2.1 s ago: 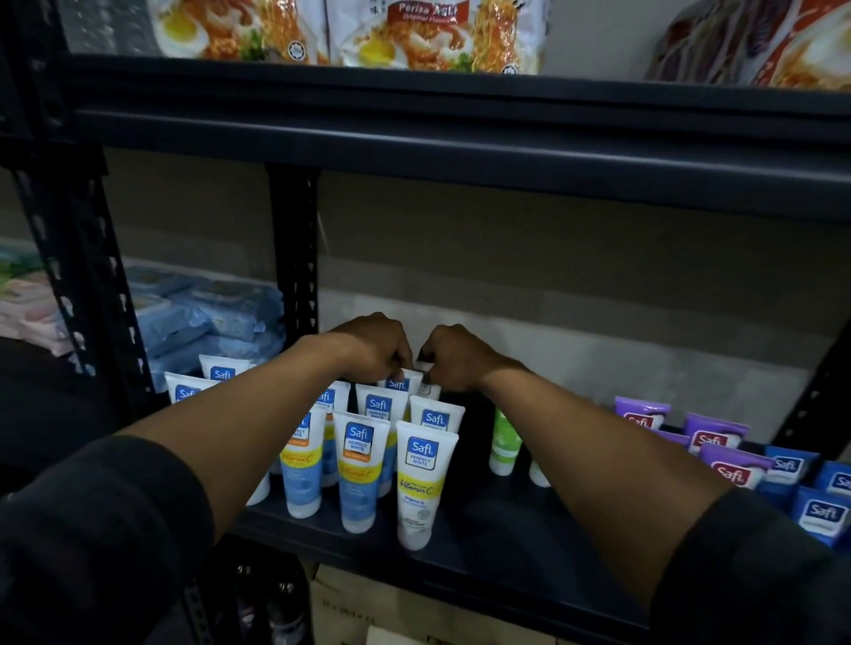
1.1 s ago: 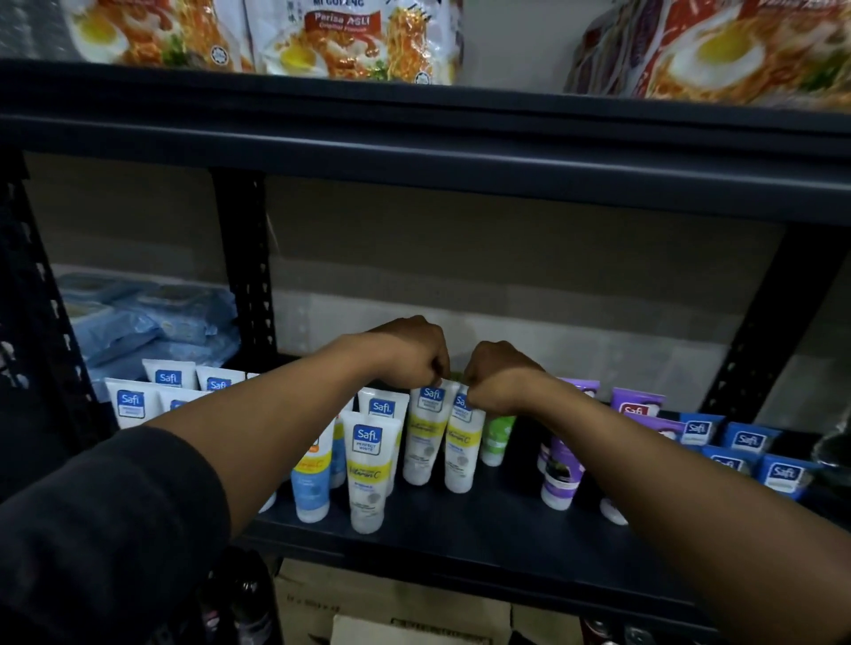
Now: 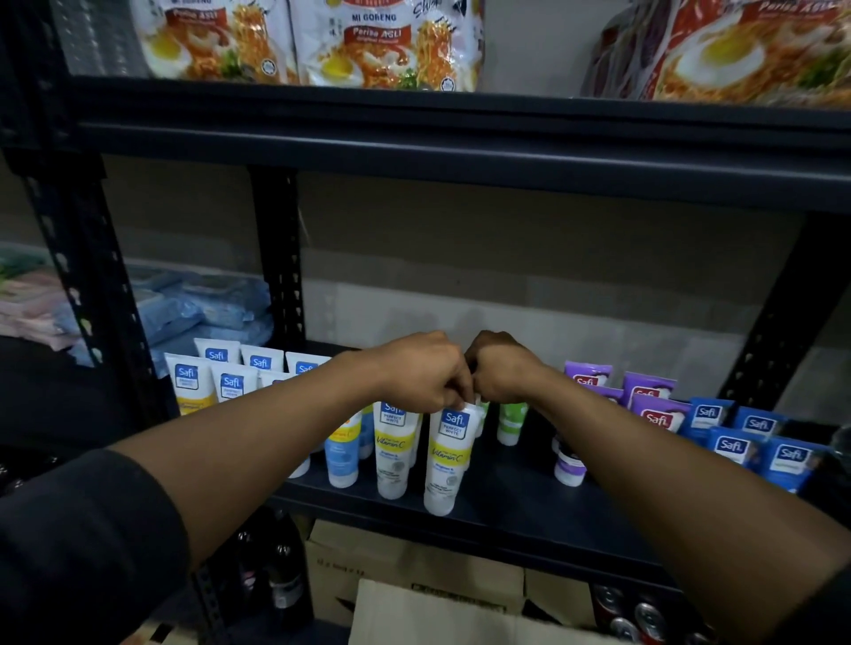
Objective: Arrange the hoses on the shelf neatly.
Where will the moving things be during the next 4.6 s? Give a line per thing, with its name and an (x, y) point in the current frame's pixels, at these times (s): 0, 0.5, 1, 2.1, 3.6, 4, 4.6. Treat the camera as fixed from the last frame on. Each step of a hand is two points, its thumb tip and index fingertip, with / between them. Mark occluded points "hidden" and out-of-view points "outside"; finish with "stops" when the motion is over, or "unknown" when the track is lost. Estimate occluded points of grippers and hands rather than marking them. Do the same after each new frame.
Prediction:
white and yellow Safi tube: (449, 457) (457, 453) (459, 451) (454, 438) (452, 445) (451, 447) (454, 455)
white and yellow Safi tube: (480, 419) (483, 419) (460, 392) stops
left hand: (461, 399)/(476, 398) (464, 397)/(479, 395) (442, 357)/(449, 363) (460, 483)/(449, 429) (457, 488)/(445, 439) (462, 494)/(439, 443) (484, 494)/(447, 534)
right hand: (460, 383)/(467, 385) (460, 385)/(462, 384) (497, 350)/(484, 334) (445, 460)/(459, 422) (447, 475)/(460, 434) (468, 475)/(491, 434) (535, 400)/(519, 392)

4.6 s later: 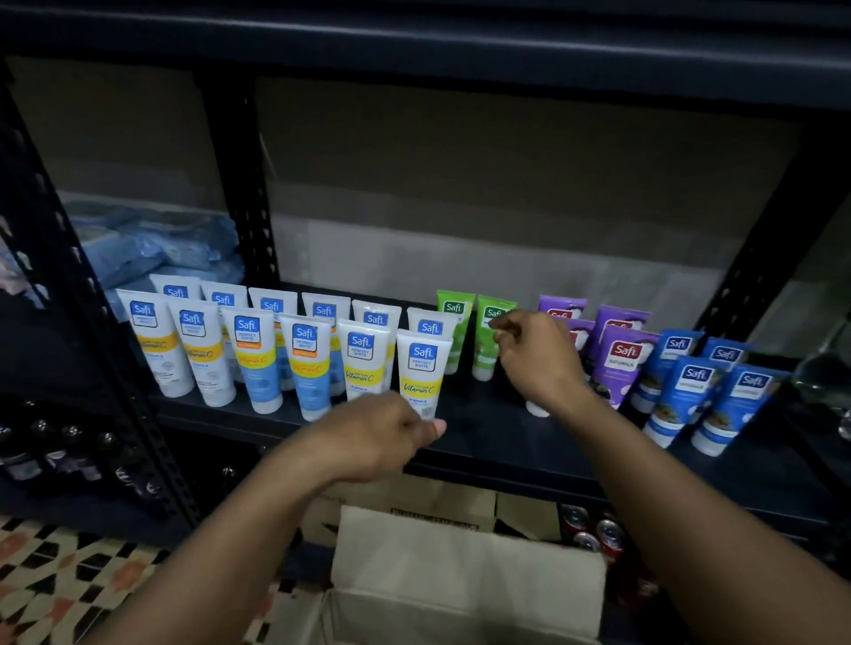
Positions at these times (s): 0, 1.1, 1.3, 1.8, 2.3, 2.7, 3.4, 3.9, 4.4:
green Safi tube: (489, 338) (498, 343) (497, 370) (487, 396) (487, 401) (486, 393) (482, 390) stops
green Safi tube: (455, 323) (461, 334) (473, 342) (478, 343) stops
left hand: (449, 421)/(413, 459) (463, 298)/(474, 301) (475, 303)/(486, 311) (486, 326)/(486, 331) (505, 301)/(517, 299) (484, 428)/(465, 395) (466, 397)/(453, 383) (460, 402)/(468, 386) (457, 405)/(475, 387)
right hand: (506, 332)/(491, 326) (508, 316)/(492, 297) (513, 337)/(503, 328) (504, 364)/(496, 356) (498, 366)/(499, 345) (484, 414)/(519, 379) (479, 393)/(494, 377) (478, 401)/(479, 386) (471, 407)/(477, 386)

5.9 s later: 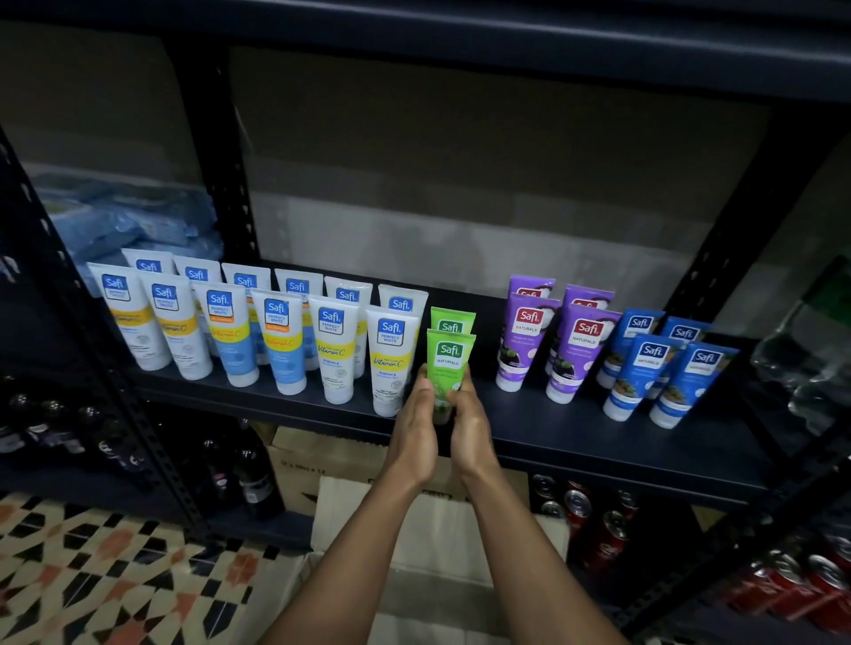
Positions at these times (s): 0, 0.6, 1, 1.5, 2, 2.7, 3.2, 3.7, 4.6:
purple Safi tube: (523, 342) (523, 342) (524, 341) (524, 340) (520, 342) (509, 380) stops
purple Safi tube: (529, 289) (529, 289) (529, 289) (533, 291) (528, 293) (518, 321) stops
left hand: (432, 378)/(437, 364) (455, 412)/(462, 420) (537, 267)/(544, 264) (527, 284)/(528, 281) (521, 283)/(523, 282) (511, 303)/(518, 301) (509, 308)/(515, 306) (505, 308)/(511, 308) (508, 343)/(528, 322)
right hand: (437, 388)/(445, 365) (523, 392)/(528, 365) (516, 379)/(532, 355) (524, 365)/(543, 348) (515, 367)/(527, 348) (507, 408)/(512, 382) (507, 407)/(512, 380) (507, 409)/(511, 382) (527, 399)/(545, 371)

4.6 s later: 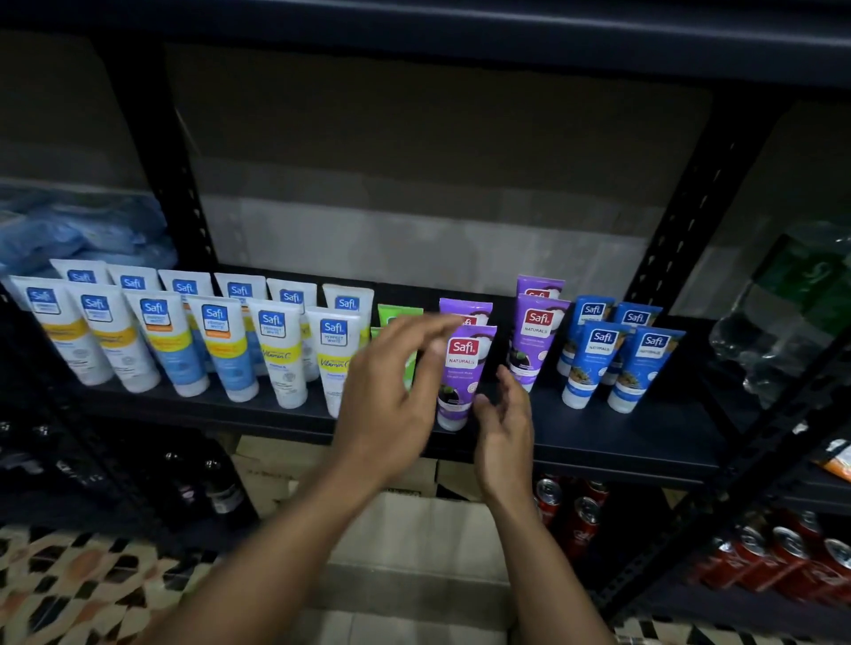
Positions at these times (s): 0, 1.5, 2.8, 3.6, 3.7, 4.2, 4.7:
left hand: (436, 337)/(458, 315) (438, 378)/(443, 363) (436, 383)/(433, 365) (444, 395)/(444, 381) (440, 391)/(440, 380) (438, 389)/(434, 376) (436, 391)/(436, 373)
right hand: (478, 393)/(498, 363) (470, 375)/(454, 365) (481, 376)/(475, 365) (458, 414)/(475, 380) (450, 418)/(464, 383) (447, 411)/(465, 382) (449, 411)/(465, 363)

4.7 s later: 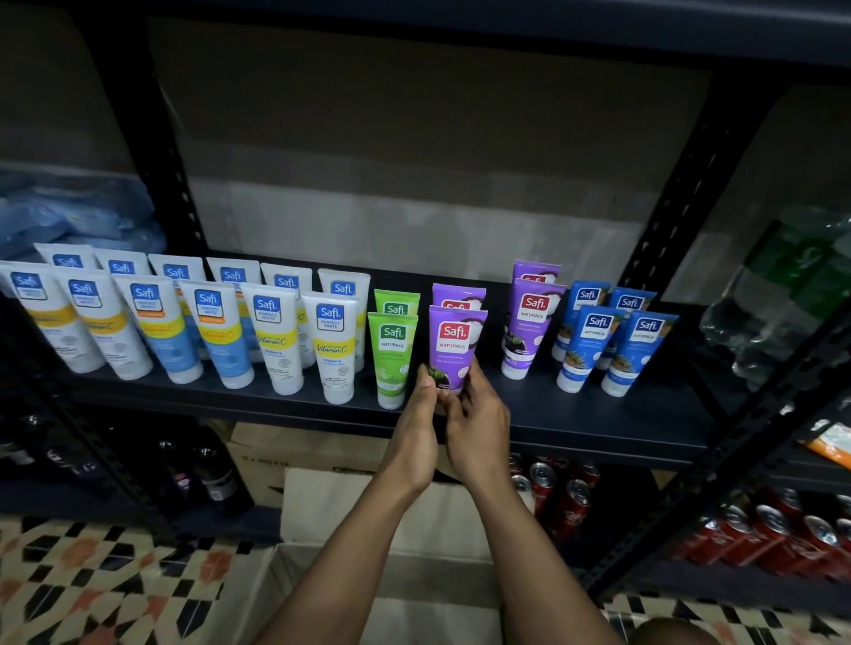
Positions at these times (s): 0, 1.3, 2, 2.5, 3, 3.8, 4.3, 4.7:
purple Safi tube: (528, 328) (528, 328) (527, 329) (525, 329) (519, 341) (515, 365) stops
purple Safi tube: (535, 273) (535, 273) (535, 273) (543, 268) (532, 282) (522, 300) stops
left hand: (433, 376)/(433, 359) (435, 373)/(424, 363) (559, 225)/(567, 222) (517, 270)/(529, 281) (515, 283)/(524, 286) (512, 299)/(511, 301) (543, 249)/(534, 248) (527, 424)/(496, 371)
right hand: (446, 396)/(461, 349) (463, 399)/(483, 356) (557, 303)/(543, 276) (550, 310)/(533, 284) (545, 315)/(521, 296) (535, 334)/(515, 308) (563, 312)/(566, 274) (516, 384)/(541, 350)

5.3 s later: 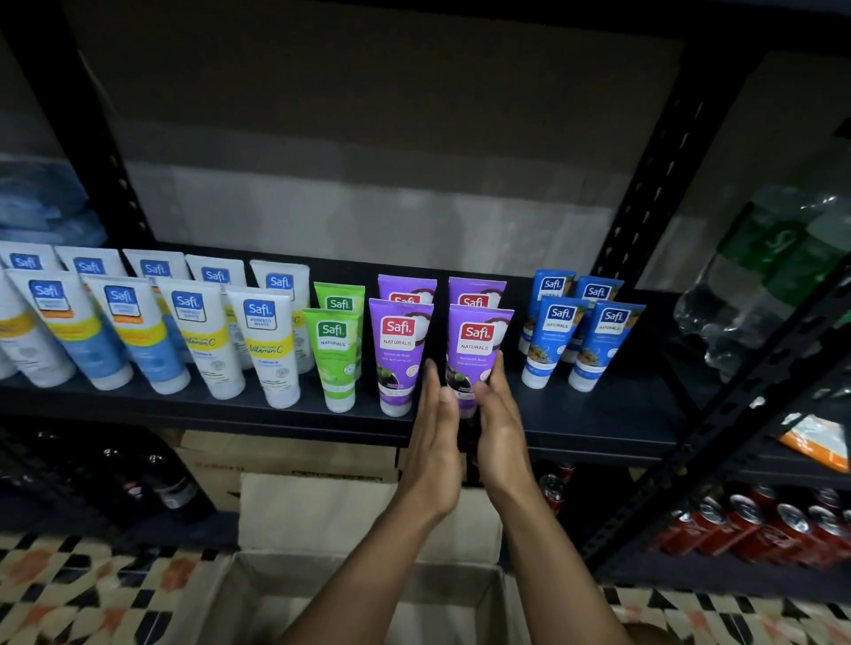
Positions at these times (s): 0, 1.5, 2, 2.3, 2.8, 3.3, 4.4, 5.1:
blue Safi tube: (551, 342) (551, 342) (551, 342) (551, 342) (551, 342) (558, 339) (545, 379) (542, 374)
blue Safi tube: (549, 287) (549, 287) (549, 287) (549, 287) (553, 284) (558, 280) (542, 316) (545, 318)
left hand: (448, 387)/(432, 357) (445, 372)/(445, 352) (446, 372)/(445, 351) (447, 381)/(430, 363) (597, 259)/(586, 286) (551, 281)/(548, 285) (544, 312)/(543, 312) (563, 426)/(510, 371)
right hand: (475, 386)/(488, 350) (466, 398)/(469, 359) (465, 395)/(470, 359) (510, 386)/(521, 343) (570, 332)/(565, 299) (584, 316)/(558, 269) (555, 345)/(542, 312) (539, 403)/(566, 359)

